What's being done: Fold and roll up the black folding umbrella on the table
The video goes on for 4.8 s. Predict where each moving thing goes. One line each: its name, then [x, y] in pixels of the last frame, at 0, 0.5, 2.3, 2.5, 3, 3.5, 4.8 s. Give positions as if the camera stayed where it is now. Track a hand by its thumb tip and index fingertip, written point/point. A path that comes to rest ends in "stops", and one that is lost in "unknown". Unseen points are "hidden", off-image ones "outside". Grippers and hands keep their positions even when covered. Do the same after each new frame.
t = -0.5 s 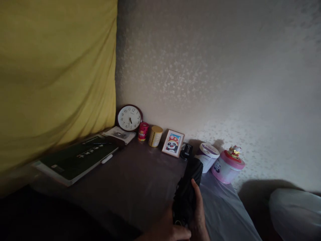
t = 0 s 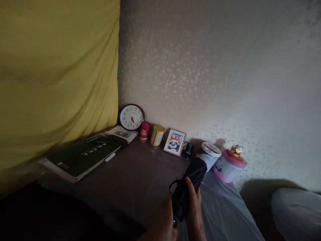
black folding umbrella: [188, 189] [186, 189] [183, 193] [182, 190] [181, 195] [175, 197] [173, 205]
left hand: [179, 228]/[175, 195] [178, 232]/[177, 197] [181, 240]/[178, 193] [170, 232]/[171, 191] [182, 213]/[173, 187] [171, 221]/[173, 194] [167, 231]/[170, 204]

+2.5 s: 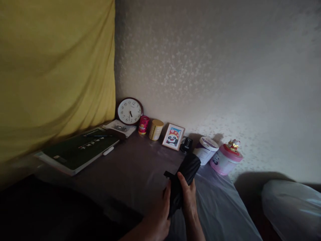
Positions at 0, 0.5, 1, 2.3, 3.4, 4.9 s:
black folding umbrella: [181, 182] [180, 186] [173, 188] [172, 196] [170, 197] [167, 189]
left hand: [169, 220]/[169, 183] [180, 202]/[172, 179] [169, 210]/[172, 185] [165, 218]/[168, 195] [153, 227]/[167, 196] [143, 203]/[149, 180]

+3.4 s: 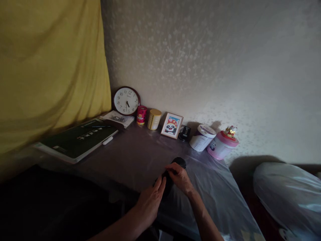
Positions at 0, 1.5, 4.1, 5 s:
black folding umbrella: [169, 179] [166, 173] [175, 178] [183, 190]
left hand: [153, 204]/[166, 179] [144, 185]/[149, 165] [159, 198]/[165, 183] [159, 206]/[165, 180]
right hand: [170, 171]/[165, 168] [196, 190]/[192, 187] unknown

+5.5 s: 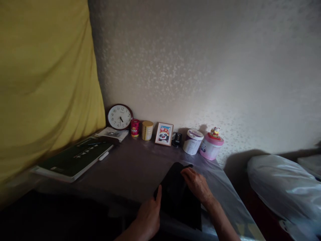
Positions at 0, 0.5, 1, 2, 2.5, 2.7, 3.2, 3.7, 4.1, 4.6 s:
black folding umbrella: [177, 192] [176, 193] [177, 192] [177, 190] [176, 191] [176, 189] [173, 185] [175, 187] [175, 186] [173, 186]
left hand: [152, 217]/[159, 186] [152, 220]/[159, 186] [156, 220]/[161, 188] [160, 218]/[169, 189] [161, 222]/[169, 189] [161, 216]/[170, 189] [160, 210]/[166, 185] [158, 216]/[165, 185] stops
right hand: [184, 174]/[180, 173] [189, 178]/[178, 173] [177, 164]/[173, 163] [163, 175]/[163, 179] [180, 165]/[177, 166] [180, 163]/[178, 166] [165, 168]/[162, 171] [196, 178]/[194, 179] [191, 181]/[190, 185] [172, 164]/[174, 167]

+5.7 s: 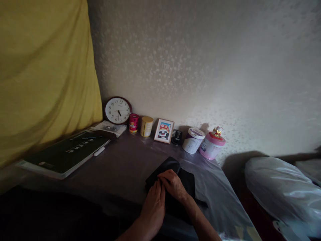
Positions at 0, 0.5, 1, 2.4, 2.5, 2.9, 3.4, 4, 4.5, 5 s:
left hand: [158, 203]/[163, 184] [156, 207]/[164, 185] [155, 207]/[165, 184] [159, 206]/[160, 193] [159, 207]/[160, 192] [162, 191]/[164, 193] [167, 196]/[167, 189] [163, 200]/[167, 186] [164, 200]/[165, 182] [165, 200]/[164, 181]
right hand: [162, 176]/[157, 176] [168, 164]/[163, 165] [188, 164]/[184, 164] [166, 166]/[167, 164] [166, 167]/[167, 164] [164, 166]/[161, 167] [160, 176]/[155, 178] [167, 174]/[162, 172] [173, 158]/[169, 160] [174, 165]/[172, 161]

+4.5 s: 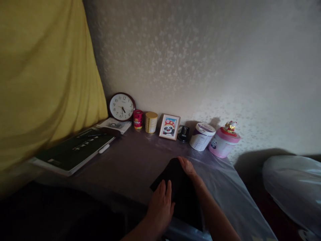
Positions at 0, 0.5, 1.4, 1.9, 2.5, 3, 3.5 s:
left hand: [169, 202]/[170, 182] [170, 202]/[169, 182] [161, 212]/[163, 184] [162, 212]/[162, 184] [161, 212]/[162, 185] [162, 210]/[161, 193] [170, 204]/[172, 186]
right hand: [179, 157]/[175, 158] [180, 164]/[178, 160] [201, 184]/[199, 186] [198, 177]/[195, 184] [182, 159]/[180, 163] [171, 159]/[171, 158] [164, 169]/[159, 168]

